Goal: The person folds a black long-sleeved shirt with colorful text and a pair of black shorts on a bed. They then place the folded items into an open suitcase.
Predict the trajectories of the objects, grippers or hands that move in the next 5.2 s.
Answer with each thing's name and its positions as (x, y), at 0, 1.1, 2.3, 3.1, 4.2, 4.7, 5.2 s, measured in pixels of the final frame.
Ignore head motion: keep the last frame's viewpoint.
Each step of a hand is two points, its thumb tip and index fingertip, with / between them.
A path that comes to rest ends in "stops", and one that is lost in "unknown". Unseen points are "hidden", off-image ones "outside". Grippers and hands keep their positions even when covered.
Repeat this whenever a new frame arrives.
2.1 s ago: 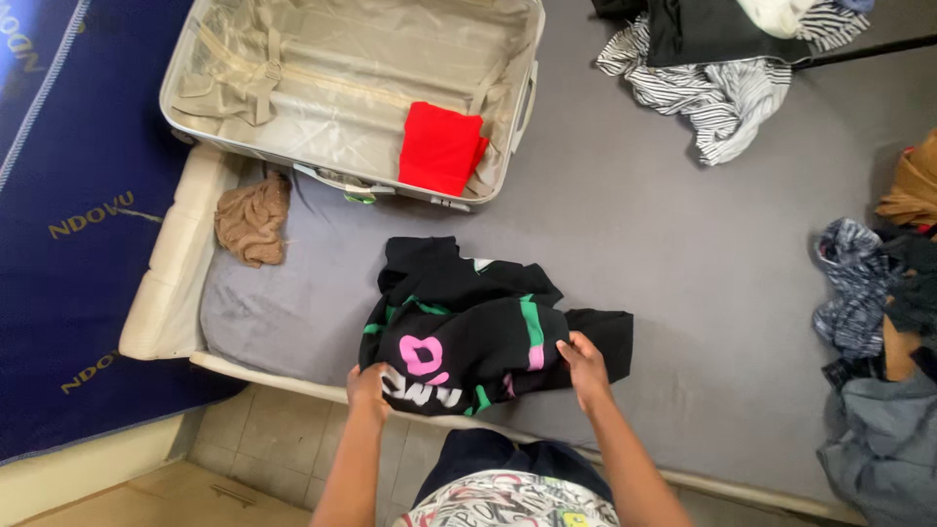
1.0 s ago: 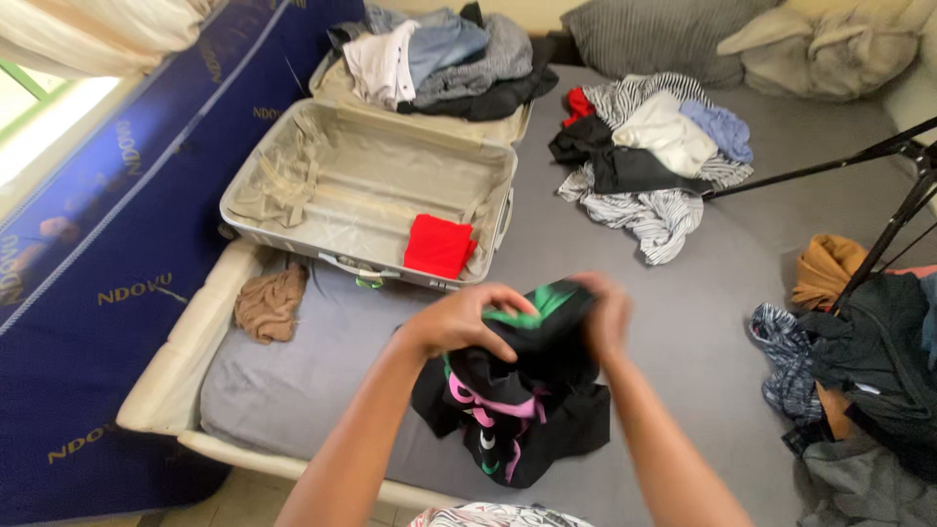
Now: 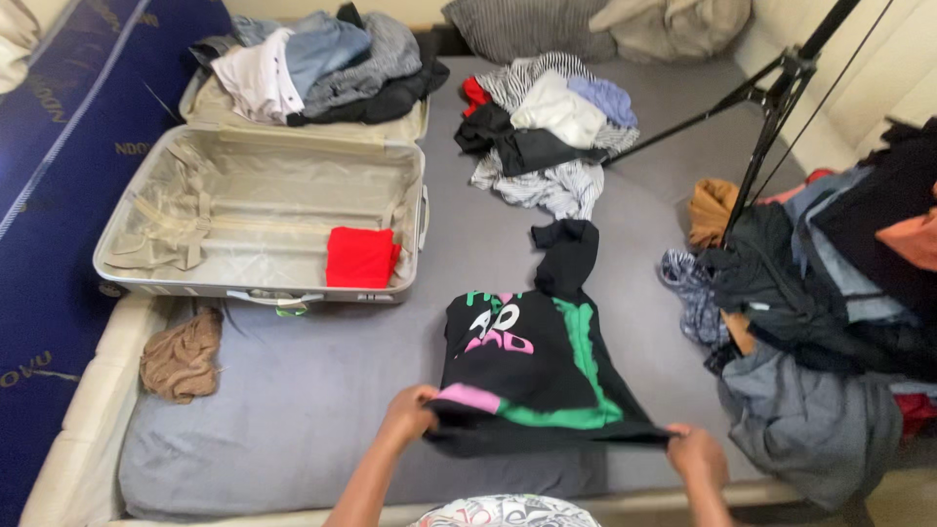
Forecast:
black long-sleeved shirt with colorful text: (534, 359) (514, 367) (564, 184) (556, 332) (533, 212) (523, 233) (520, 345)
left hand: (429, 419)/(435, 403) (424, 406)/(435, 371) (444, 331)/(461, 295) (442, 342)/(428, 297) (400, 172)/(411, 169) (414, 352)/(398, 352) (428, 489)/(421, 489)
right hand: (677, 439)/(670, 427) (571, 427)/(578, 429) (799, 213)/(777, 197) (605, 448)/(612, 455) (677, 189)/(665, 185) (672, 282)/(670, 274) (658, 402)/(659, 411)

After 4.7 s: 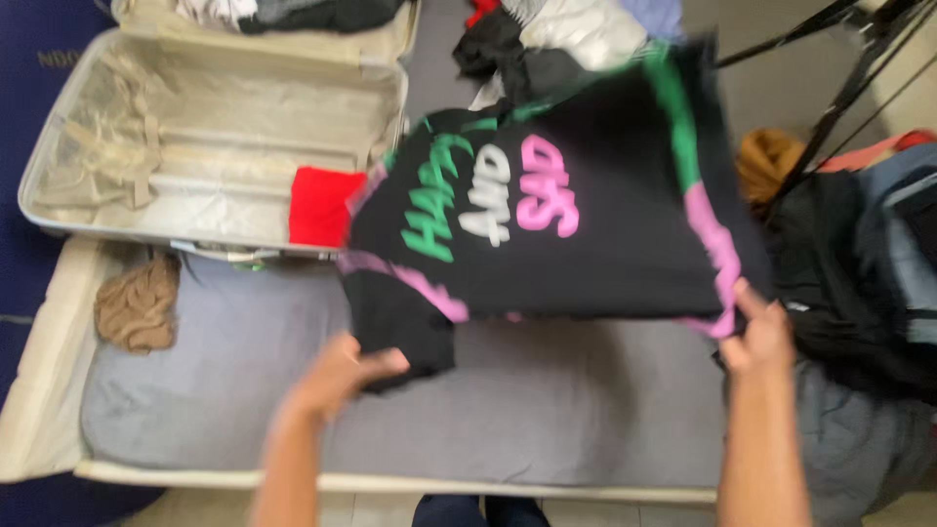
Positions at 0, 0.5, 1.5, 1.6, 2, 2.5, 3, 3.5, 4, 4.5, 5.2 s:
black long-sleeved shirt with colorful text: (549, 205) (533, 317) (524, 317) (523, 321) (527, 320) (524, 330) (534, 310) (537, 324) (535, 319) (531, 316) (540, 323)
left hand: (398, 363)/(383, 350) (422, 472)/(416, 465) (385, 339)/(381, 353) (372, 350)/(371, 358) (430, 437)/(427, 457) (379, 354)/(382, 362) (476, 336)/(464, 309) (475, 326)/(443, 281) (479, 325)/(443, 279) (463, 349)/(440, 323) (346, 473)/(354, 443)
right hand: (740, 281)/(737, 265) (687, 396)/(685, 404) (670, 382)/(675, 407) (674, 388)/(676, 413) (650, 407)/(664, 412) (637, 384)/(662, 386) (535, 345)/(539, 330) (592, 280)/(608, 257) (592, 269)/(614, 250) (587, 378)/(610, 356) (628, 443)/(620, 391)

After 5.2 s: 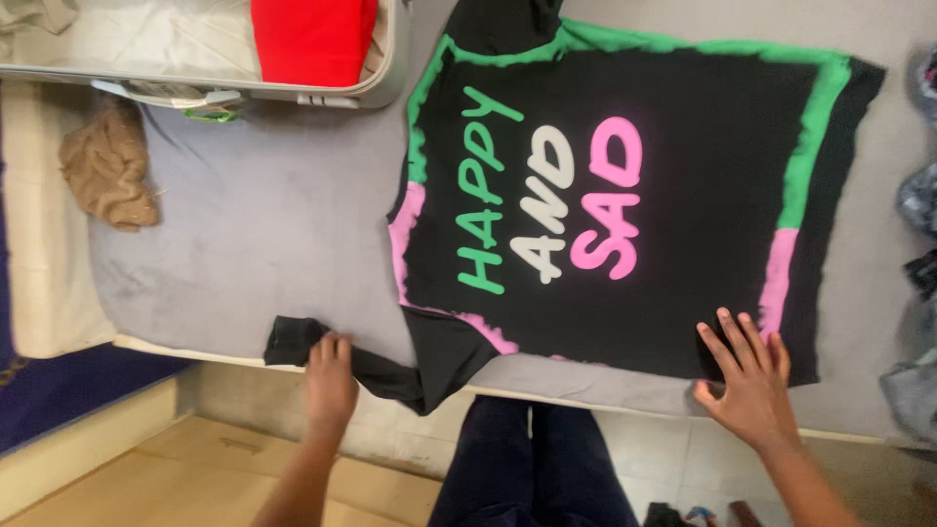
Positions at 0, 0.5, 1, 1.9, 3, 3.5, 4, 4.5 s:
black long-sleeved shirt with colorful text: (608, 205) (601, 172) (615, 150) (603, 161) (582, 154) (573, 139) (588, 160) (603, 175)
left hand: (340, 369)/(348, 337) (214, 36)/(255, 33) (458, 158)/(405, 113) (398, 199)/(391, 196) (472, 244)/(386, 200) (464, 238)/(382, 193) (457, 238)/(370, 194) (399, 221)/(411, 209)
right hand: (698, 385)/(708, 321) (799, 245)/(801, 239) (815, 235)/(841, 231) (800, 249)/(825, 250) (439, 10)/outside outside (765, 144)/(747, 148) (795, 272)/(798, 268)

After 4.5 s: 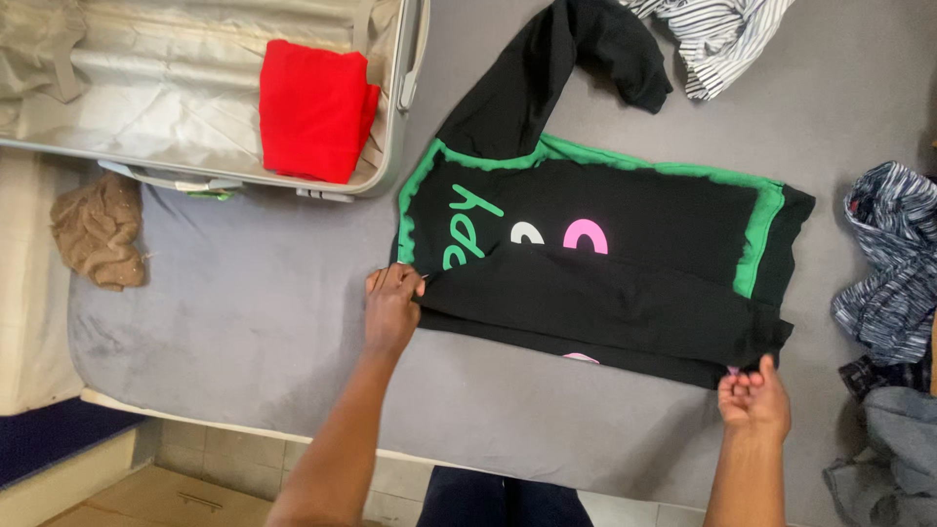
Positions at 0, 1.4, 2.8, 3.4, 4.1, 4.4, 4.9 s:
left hand: (405, 299)/(416, 289) (425, 289)/(427, 296) (404, 312)/(411, 319) (537, 343)/(535, 294) (615, 50)/(663, 12) (538, 45)/(542, 22) (273, 385)/(246, 361)
right hand: (760, 354)/(763, 351) (518, 236)/(523, 241) (679, 290)/(684, 286) (603, 335)/(627, 294) (707, 203)/(740, 127) (694, 206)/(734, 135) (758, 253)/(759, 256)

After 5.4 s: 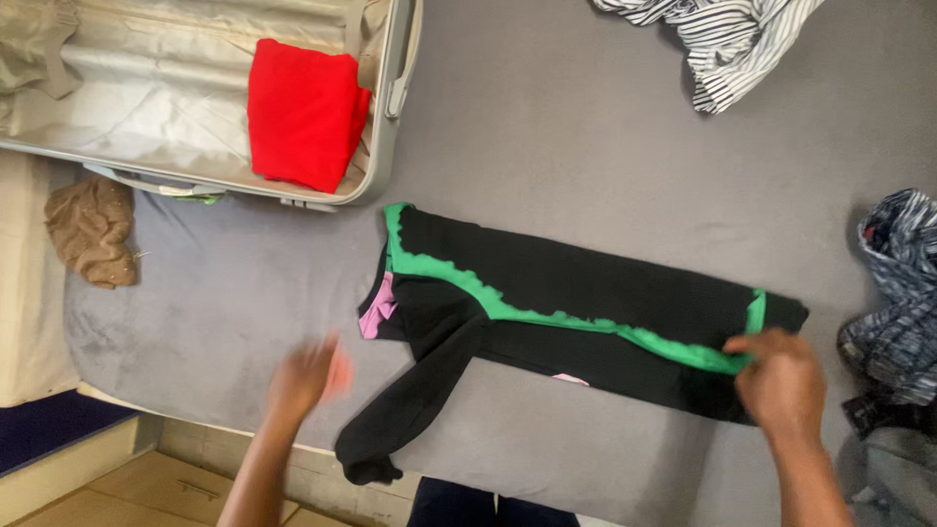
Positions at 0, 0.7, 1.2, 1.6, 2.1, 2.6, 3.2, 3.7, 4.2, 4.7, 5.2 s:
black long-sleeved shirt with colorful text: (574, 310) (587, 290) (585, 296) (581, 294) (579, 287) (556, 309) outside outside outside outside outside
left hand: (327, 335)/(332, 358) (429, 206)/(406, 183) (486, 254)/(449, 208) (460, 258)/(433, 201) (342, 432)/(371, 442) (374, 483)/(376, 479) outside outside outside outside outside
right hand: (755, 360)/(731, 347) (790, 258)/(798, 267) (619, 252)/(687, 244) (733, 262)/(796, 256) (415, 381)/(436, 379) (399, 478)/(415, 435) outside outside outside outside outside

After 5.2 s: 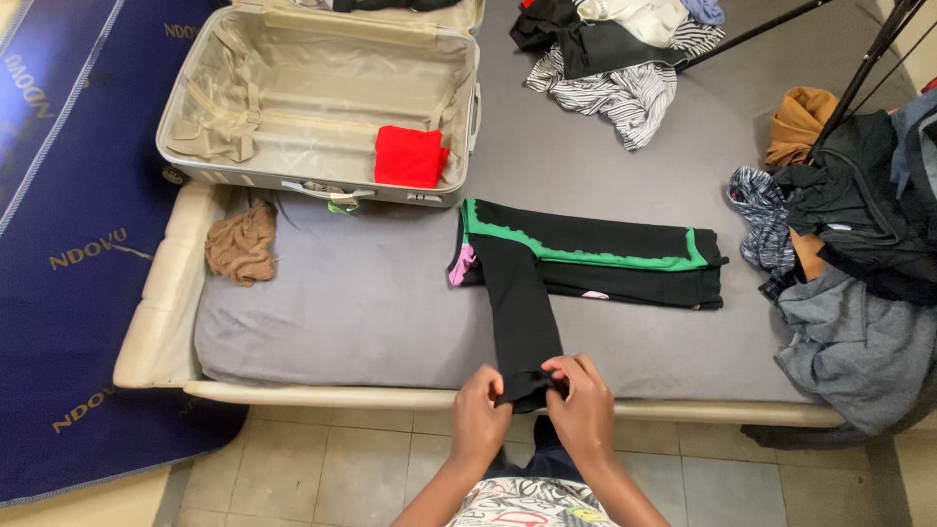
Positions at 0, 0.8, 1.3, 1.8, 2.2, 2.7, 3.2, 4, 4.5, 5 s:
black long-sleeved shirt with colorful text: (583, 261) (605, 250) (591, 251) (592, 252) (589, 251) (586, 247) (590, 249) (594, 244) (595, 254) (592, 236)
left hand: (501, 401)/(493, 392) (577, 364)/(561, 340) (496, 264)/(505, 233) (498, 218)/(489, 212) (494, 213)/(490, 209) (483, 217)/(484, 218) (484, 216)/(486, 212) (519, 226)/(496, 205) (705, 297)/(680, 251) (604, 210)/(620, 237)
right hand: (556, 390)/(549, 367) (567, 364)/(559, 342) (691, 246)/(693, 246) (713, 250)/(723, 247) (566, 261)/(562, 275) (538, 261)/(545, 265) (545, 275)/(546, 281) (685, 228)/(706, 212) (702, 253)/(705, 258) (620, 254)/(636, 235)

